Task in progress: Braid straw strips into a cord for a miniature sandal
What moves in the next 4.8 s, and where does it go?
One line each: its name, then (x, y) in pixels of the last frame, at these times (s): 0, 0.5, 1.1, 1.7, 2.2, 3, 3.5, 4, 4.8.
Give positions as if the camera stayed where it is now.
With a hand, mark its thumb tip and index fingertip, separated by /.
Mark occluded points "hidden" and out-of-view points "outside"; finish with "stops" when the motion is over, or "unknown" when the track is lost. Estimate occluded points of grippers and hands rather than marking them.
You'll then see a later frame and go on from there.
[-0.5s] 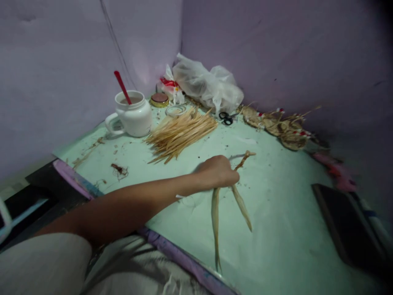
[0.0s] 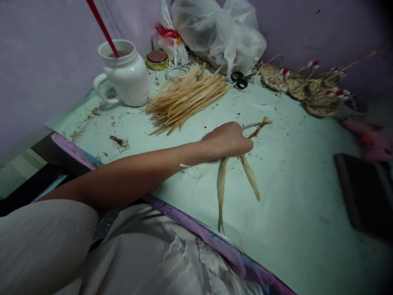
braided straw cord: (253, 135) (259, 137) (262, 141) (260, 139) (290, 132) (325, 105) (302, 98) (293, 95) (286, 106)
left hand: (243, 146)/(237, 148) (247, 149)/(244, 155) (250, 152)/(247, 159) (219, 100)/(220, 103) (201, 105)/(200, 107) (291, 93)/(276, 101) (273, 82)/(271, 84) (296, 77)/(292, 86) (278, 114)/(278, 118)

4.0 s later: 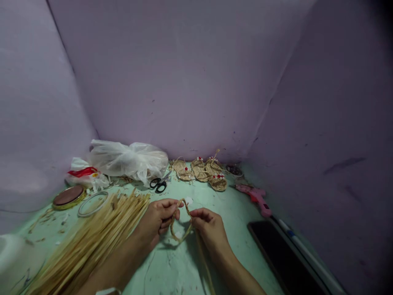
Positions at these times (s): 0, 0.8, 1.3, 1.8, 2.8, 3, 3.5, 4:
braided straw cord: (188, 211) (190, 218) (182, 224) (195, 217) (188, 224) (189, 226) (185, 229) (188, 219)
left hand: (179, 206)/(183, 208) (186, 233)/(191, 229) (178, 221)/(181, 223) (187, 232)/(188, 231) (175, 234)/(180, 238) (173, 229)/(176, 233) (179, 223)/(189, 222) (181, 226)/(185, 225)

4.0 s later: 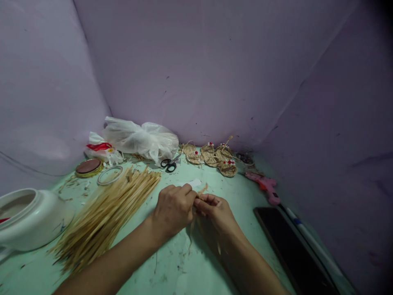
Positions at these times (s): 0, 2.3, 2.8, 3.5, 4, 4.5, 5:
braided straw cord: (199, 196) (200, 170) (200, 167) (199, 168) (201, 169) stops
left hand: (192, 200)/(194, 201) (198, 167)/(198, 169) (196, 165)/(195, 165) (196, 172)/(195, 173) (197, 177)/(196, 179) (198, 163)/(199, 164) (199, 166)/(199, 165)

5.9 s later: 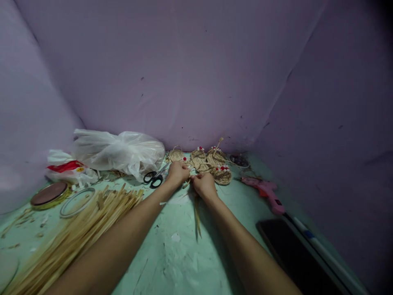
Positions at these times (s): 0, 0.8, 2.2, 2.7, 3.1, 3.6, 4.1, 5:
braided straw cord: (191, 178) (189, 182) (189, 185) (186, 187) (185, 185) stops
left hand: (186, 174)/(188, 173) (188, 187)/(186, 190) (190, 181)/(185, 186) (188, 194)/(186, 197) (184, 193)/(183, 195) (185, 192)/(185, 197) (183, 194)/(184, 196) (182, 195)/(184, 195)
right hand: (192, 176)/(190, 182) (193, 184)/(191, 190) (190, 193)/(188, 202) (185, 196)/(182, 201) (199, 196)/(196, 198) (185, 192)/(184, 192) (188, 195)/(187, 193) (188, 188)/(187, 193)

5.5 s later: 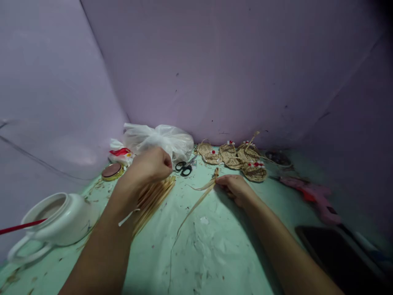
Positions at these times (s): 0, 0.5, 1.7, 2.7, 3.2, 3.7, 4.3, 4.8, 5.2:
single straw strip: hidden hidden (160, 197) (192, 200) (194, 201) (197, 203) (260, 213) (258, 223) (244, 225)
left hand: (171, 172)/(171, 173) (166, 184)/(167, 183) (172, 175)/(173, 176) (212, 181)/(212, 180) unknown

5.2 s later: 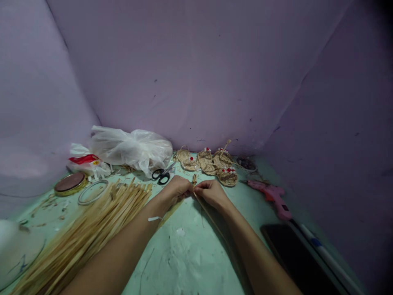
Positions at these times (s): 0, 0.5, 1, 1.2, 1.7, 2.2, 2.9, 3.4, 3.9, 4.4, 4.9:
single straw strip: (218, 232) (222, 226) (226, 219) (218, 219) (203, 243) (203, 246) (207, 248) (211, 241) (212, 249) (184, 247) (158, 245)
left hand: (193, 192)/(190, 189) (193, 191)/(189, 190) (192, 191)/(189, 190) (192, 190)/(189, 190) (185, 193)/(188, 194) (196, 207)/(197, 204) (193, 189)/(196, 191) (194, 194)/(192, 194) (194, 193)/(191, 190) (193, 195)/(189, 192) (196, 194)/(193, 195)
right hand: (196, 191)/(193, 192) (193, 194)/(194, 196) (210, 175)/(207, 177) (196, 187)/(194, 186) (194, 193)/(194, 196) (196, 193)/(198, 195) (195, 192)/(196, 195) (198, 192)/(196, 194) (198, 195)/(197, 198) (193, 205)/(191, 205) (232, 174)/(232, 182)

